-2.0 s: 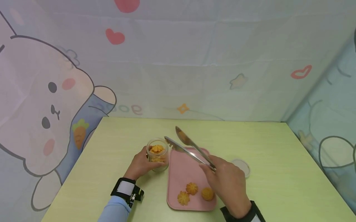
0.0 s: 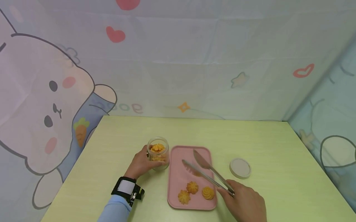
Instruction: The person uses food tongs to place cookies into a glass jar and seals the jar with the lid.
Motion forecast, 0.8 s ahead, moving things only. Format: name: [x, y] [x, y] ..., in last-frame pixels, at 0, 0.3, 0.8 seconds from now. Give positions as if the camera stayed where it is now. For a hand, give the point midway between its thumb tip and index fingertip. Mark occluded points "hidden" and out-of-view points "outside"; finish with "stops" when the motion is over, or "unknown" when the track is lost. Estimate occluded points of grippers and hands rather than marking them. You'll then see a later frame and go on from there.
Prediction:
metal food tongs: [209, 173] [209, 179] [207, 187]
right hand: [221, 181] [222, 186] [221, 192]

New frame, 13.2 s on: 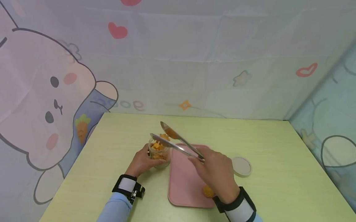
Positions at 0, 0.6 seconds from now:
flower-shaped golden cookie: [164, 138] [159, 146]

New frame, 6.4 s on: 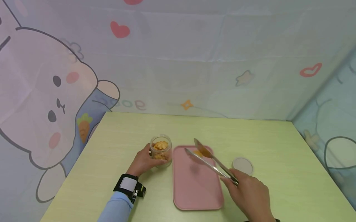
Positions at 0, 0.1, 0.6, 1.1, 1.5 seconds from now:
metal food tongs: [212, 162] [210, 160] [196, 147] [176, 143] [179, 140]
round swirled golden cookie: [199, 154] [197, 151] [183, 140] [163, 139] [161, 144]
right hand: [225, 172] [223, 170] [212, 156] [193, 150] [196, 149]

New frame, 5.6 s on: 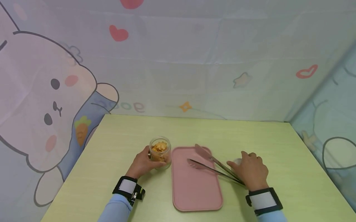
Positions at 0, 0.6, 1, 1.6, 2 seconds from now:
round white jar lid: [238, 163] [238, 164] [239, 164] [227, 151] [209, 142]
right hand: [235, 155] [237, 161] [240, 161] [228, 147] [208, 138]

